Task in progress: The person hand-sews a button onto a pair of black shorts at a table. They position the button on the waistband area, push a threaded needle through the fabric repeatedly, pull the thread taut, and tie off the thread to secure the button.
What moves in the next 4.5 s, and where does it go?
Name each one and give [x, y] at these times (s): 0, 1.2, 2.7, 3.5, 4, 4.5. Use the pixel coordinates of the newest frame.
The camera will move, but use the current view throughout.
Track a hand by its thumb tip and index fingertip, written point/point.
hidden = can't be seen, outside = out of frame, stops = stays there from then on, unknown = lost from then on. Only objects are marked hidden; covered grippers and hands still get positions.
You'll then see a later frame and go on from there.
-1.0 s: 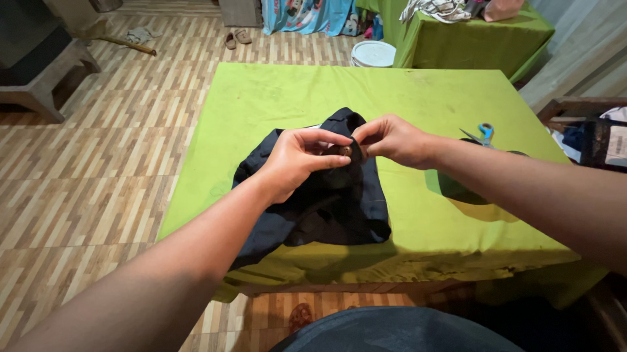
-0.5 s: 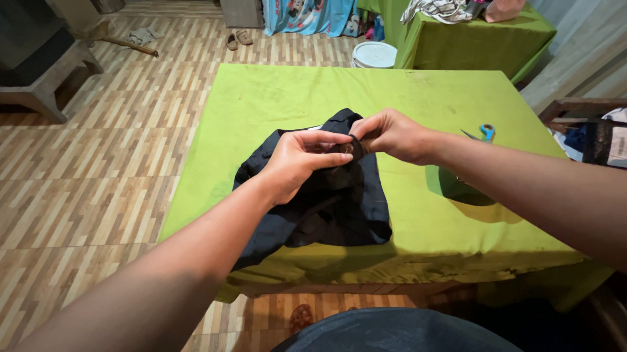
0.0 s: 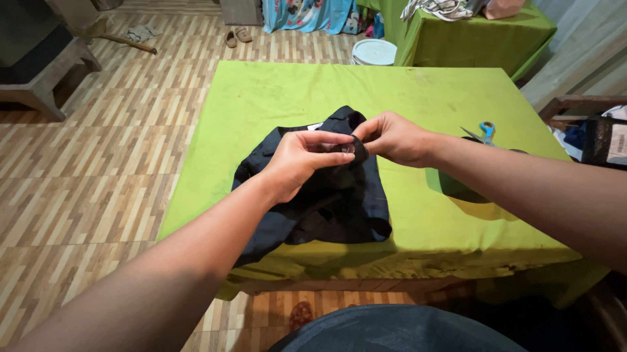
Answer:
sewing needle with thread: hidden [465, 54] [347, 145] stops
left hand: [347, 158]/[352, 142] [329, 154]/[328, 139] [339, 154]/[335, 139] [337, 150]/[337, 136] [338, 146]/[340, 134] [340, 144]/[342, 132]
right hand: [356, 153]/[348, 148] [474, 55]/[470, 59] [359, 147]/[354, 146] [354, 146]/[351, 145] [351, 145]/[349, 141] [352, 144]/[351, 127]

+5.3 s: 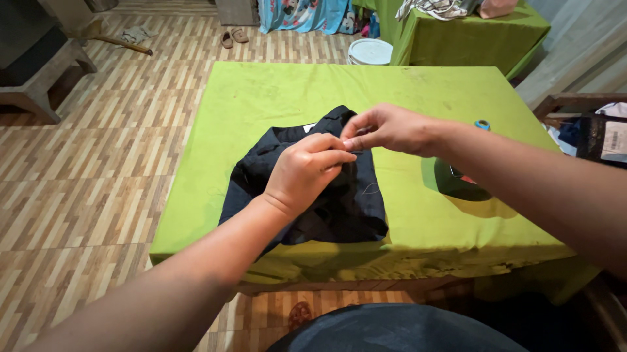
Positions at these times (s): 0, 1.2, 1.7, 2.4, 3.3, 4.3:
sewing needle with thread: [347, 146] [510, 48] [539, 56] [416, 77] [341, 133] hidden
left hand: [339, 166]/[349, 159] [335, 178]/[345, 173] [323, 190]/[332, 186] [333, 170]/[330, 160] [319, 140]/[304, 114] [323, 148]/[316, 137]
right hand: [348, 148]/[345, 150] [510, 42]/[512, 44] [539, 46]/[540, 48] [420, 82]/[419, 85] [347, 135]/[342, 139] [347, 145]/[340, 148]

